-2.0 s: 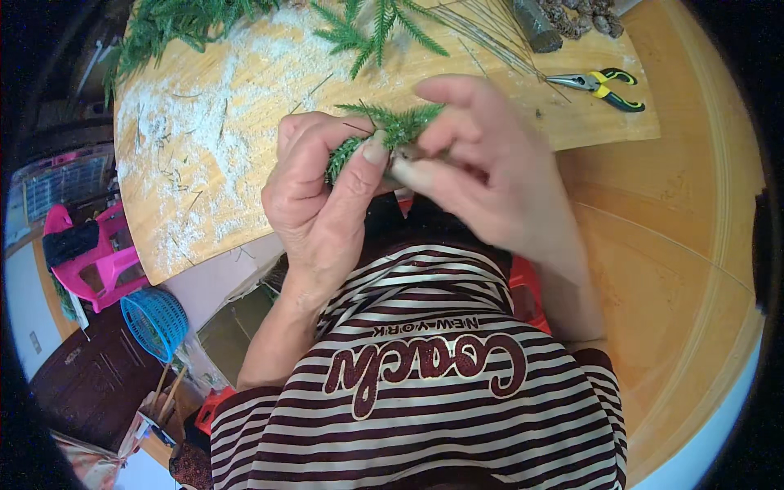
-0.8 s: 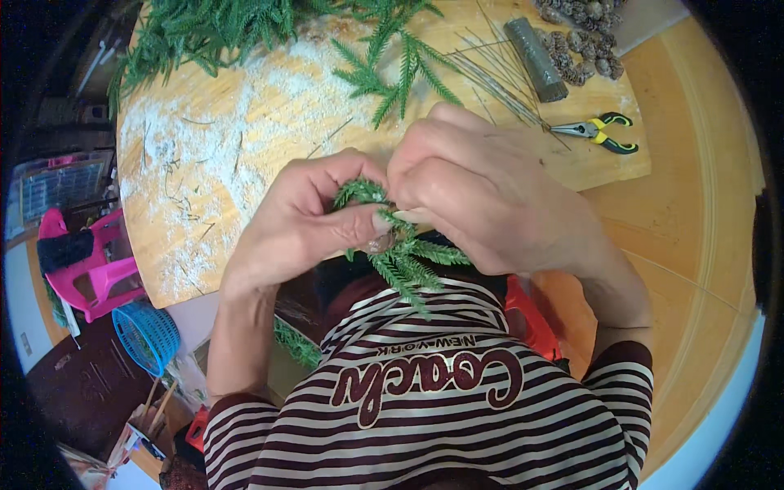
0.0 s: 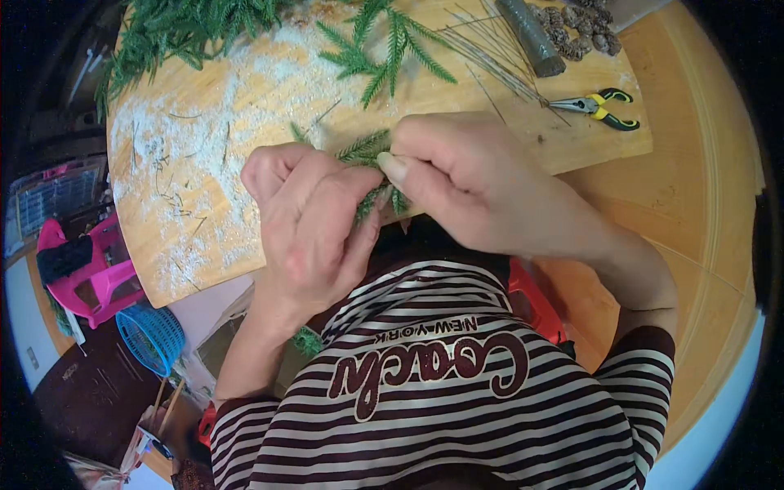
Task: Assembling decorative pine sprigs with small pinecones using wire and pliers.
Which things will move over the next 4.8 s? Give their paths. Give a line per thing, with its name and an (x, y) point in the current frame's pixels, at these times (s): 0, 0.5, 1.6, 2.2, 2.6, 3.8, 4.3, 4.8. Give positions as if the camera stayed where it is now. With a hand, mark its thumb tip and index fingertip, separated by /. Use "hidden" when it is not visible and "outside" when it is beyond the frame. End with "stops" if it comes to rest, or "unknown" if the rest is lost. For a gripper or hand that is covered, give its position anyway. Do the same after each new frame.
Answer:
green pine sprig with attached pinecone: (371, 171) (381, 218) (397, 202) (367, 200) (366, 205) (383, 211) (377, 210) (376, 215)
yellow and black pliers: (594, 107) (594, 107) (594, 107) (594, 107) (594, 108) (477, 208) (460, 183) (471, 189)
left hand: (373, 201)/(369, 179) (383, 233)/(384, 206) (381, 241)/(392, 223) (344, 188)/(353, 165) (348, 182)/(354, 168) (371, 196)/(375, 177) (348, 174)/(355, 160) (343, 185)/(354, 164)
right hand: (402, 192)/(425, 173) (438, 210)/(429, 189) (420, 222)/(439, 224) (618, 133)/(622, 110) (611, 130)/(615, 110) (507, 260)/(489, 237) (508, 223)/(500, 199) (508, 240)/(497, 224)

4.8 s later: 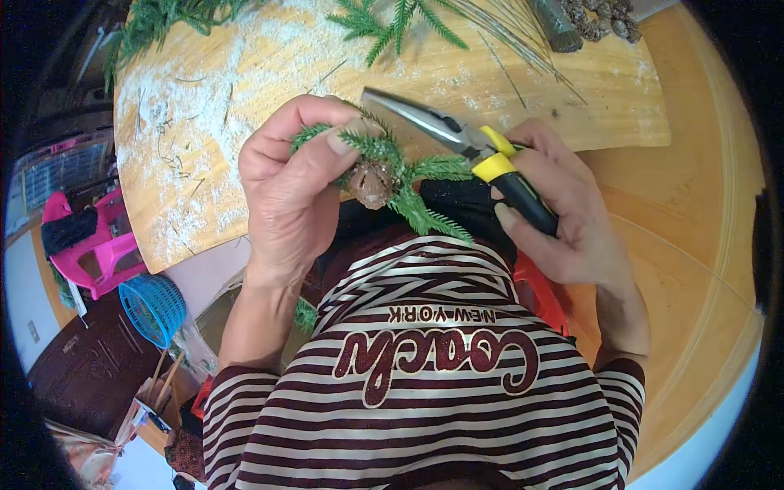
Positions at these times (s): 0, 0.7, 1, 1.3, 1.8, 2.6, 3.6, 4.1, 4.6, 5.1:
green pine sprig with attached pinecone: (371, 169) (371, 174) (375, 175) (385, 171) (391, 167) (361, 124) (340, 147) (273, 121) (277, 122) (148, 145)
yellow and black pliers: (478, 149) (468, 161) (464, 165) (492, 158) (473, 178) (468, 161) (451, 148) (432, 144) (418, 147) (419, 137)
left hand: (337, 135)/(351, 114) (342, 142)/(350, 122) (348, 142)/(356, 123) (360, 160)/(364, 131) (372, 163)/(358, 127) (358, 143)/(335, 131) (310, 153)/(319, 121) (290, 131)/(260, 124) (308, 142)/(296, 137) (179, 155)/(156, 156)
right hand: (517, 213)/(506, 193) (516, 219)/(502, 194) (512, 218)/(496, 191) (525, 227)/(502, 195) (525, 253)/(497, 222) (514, 221)/(491, 196) (506, 204)/(469, 181) (496, 224)/(449, 177) (479, 220)/(440, 180) (475, 200)/(445, 172)

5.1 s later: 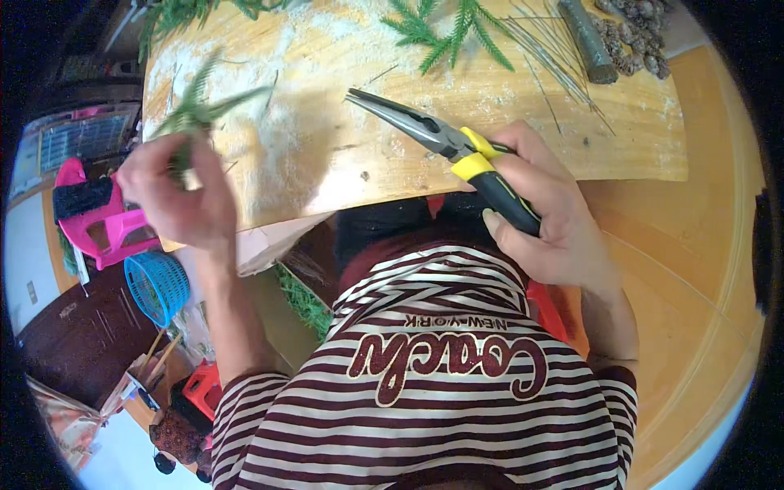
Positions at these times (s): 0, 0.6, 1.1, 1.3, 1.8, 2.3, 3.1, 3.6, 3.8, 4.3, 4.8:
yellow and black pliers: (461, 148) (658, 144) (638, 107) (635, 106) (645, 110) stops
thin piece of wire: hidden hidden hidden hidden hidden (570, 63) (649, 117) (652, 137) (653, 137) (599, 94) (548, 89)
small frosted pinecone: hidden hidden hidden hidden hidden hidden hidden hidden hidden (570, 30) (538, 70)
left hand: (217, 133)/(196, 131) (251, 105)/(244, 93) (527, 60)/(539, 53) (525, 47)/(539, 45) (515, 39)/(523, 36) (519, 43)/(523, 35) outside (601, 8)/outside (600, 7)/outside (564, 30)/(562, 17) (531, 90)/(522, 47)
right hand: (506, 214)/(481, 184) (650, 176)/(659, 174) (653, 137)/(656, 116) (653, 141)/(655, 119) (651, 133)/(656, 112) (594, 81)/(598, 82) (655, 137)/(650, 143) (658, 152)/(652, 154) (658, 151)/(651, 152) (609, 119)/(603, 114) (571, 133)/(564, 122)

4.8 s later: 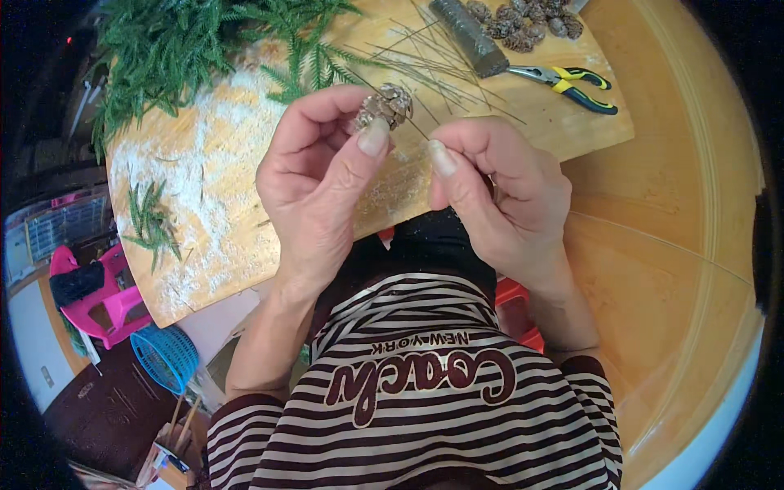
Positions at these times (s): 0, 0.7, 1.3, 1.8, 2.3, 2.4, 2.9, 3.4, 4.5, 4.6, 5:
thin piece of wire: (407, 120) (386, 144) (396, 164) (395, 167) (394, 166) (392, 164) (403, 167) (429, 199) (444, 242) (441, 244) (439, 235)
small frosted pinecone: (386, 108) (366, 149) (386, 151) (382, 153) (382, 148) (379, 147) (386, 158) (417, 190) (435, 231) (423, 224) (417, 225)
left hand: (380, 134)/(366, 90) (364, 176)/(338, 135) (368, 141)/(375, 125) (354, 134)/(377, 127) (356, 131)/(376, 120) (352, 132)/(370, 118) (363, 143)/(377, 131) (412, 178)/(413, 167) (424, 229)/(438, 203) (428, 236)/(432, 202) (429, 238)/(421, 211)
right hand: (445, 155)/(432, 147) (422, 177)/(410, 159) (421, 182)/(414, 166) (415, 187)/(411, 179) (417, 189)/(411, 183) (418, 188)/(412, 182) (436, 187)/(432, 183) (476, 206)/(468, 201) (441, 186)/(439, 196) (435, 189)/(436, 200) (430, 186)/(434, 195)

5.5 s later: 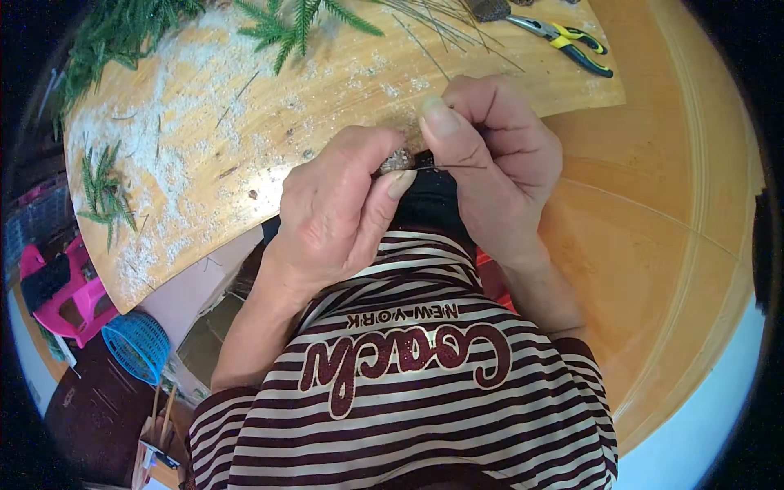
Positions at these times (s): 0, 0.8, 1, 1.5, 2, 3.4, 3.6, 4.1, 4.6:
thin piece of wire: (419, 167) (385, 146) (383, 185) (425, 253) (458, 299) hidden (441, 172) (435, 176) (414, 106)
small frosted pinecone: (394, 163) (373, 185) (364, 214) (396, 274) (434, 312) (447, 194) (416, 181) (423, 199) (394, 130)
left hand: (406, 175)/(402, 146) (342, 170)/(394, 149) (328, 203)/(394, 184) (379, 249)/(435, 248) (423, 304)/(454, 285) (443, 206)/(450, 182) (427, 197)/(423, 178) (424, 208)/(423, 183) (399, 157)/(394, 101)

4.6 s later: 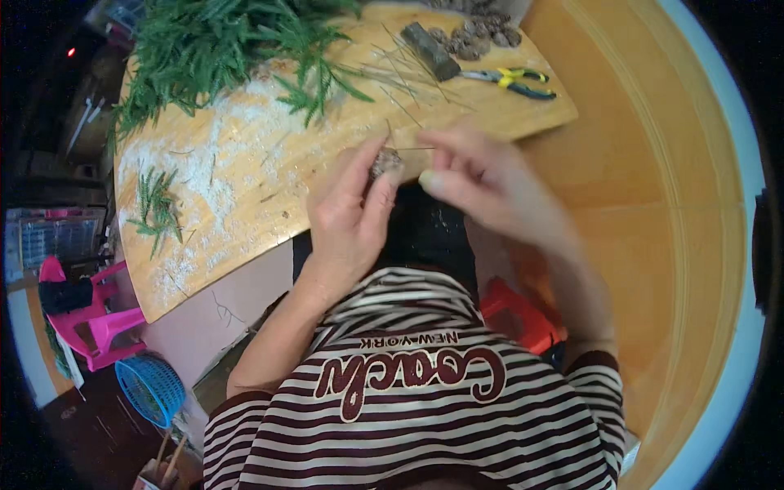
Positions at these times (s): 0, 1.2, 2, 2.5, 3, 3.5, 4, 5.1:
thin piece of wire: (397, 147) (422, 99) (373, 24) (371, 54) (374, 68) (372, 73) (375, 68) (345, 123)
small frosted pinecone: (386, 164) (429, 115) (373, 41) (375, 71) (367, 81) (371, 87) (372, 83) (360, 134)
green pine sprig ring: (318, 76) (310, 75) (322, 70) (312, 81) (310, 91) (317, 103) (332, 99) (322, 107)
left hand: (391, 183)/(384, 145) (296, 68)/(287, 60) (230, 83)/(235, 75) (288, 90)/(294, 79) (286, 106)/(290, 92) (283, 103)/(301, 109) (247, 114)/(300, 90) (301, 108)/(299, 103)
right hand: (433, 176)/(426, 163) (420, 130)/(419, 102) (381, 45)/(353, 43) (387, 71)/(360, 59) (364, 95)/(358, 70) (370, 100)/(366, 77) (370, 98)/(366, 77) (365, 145)/(355, 118)

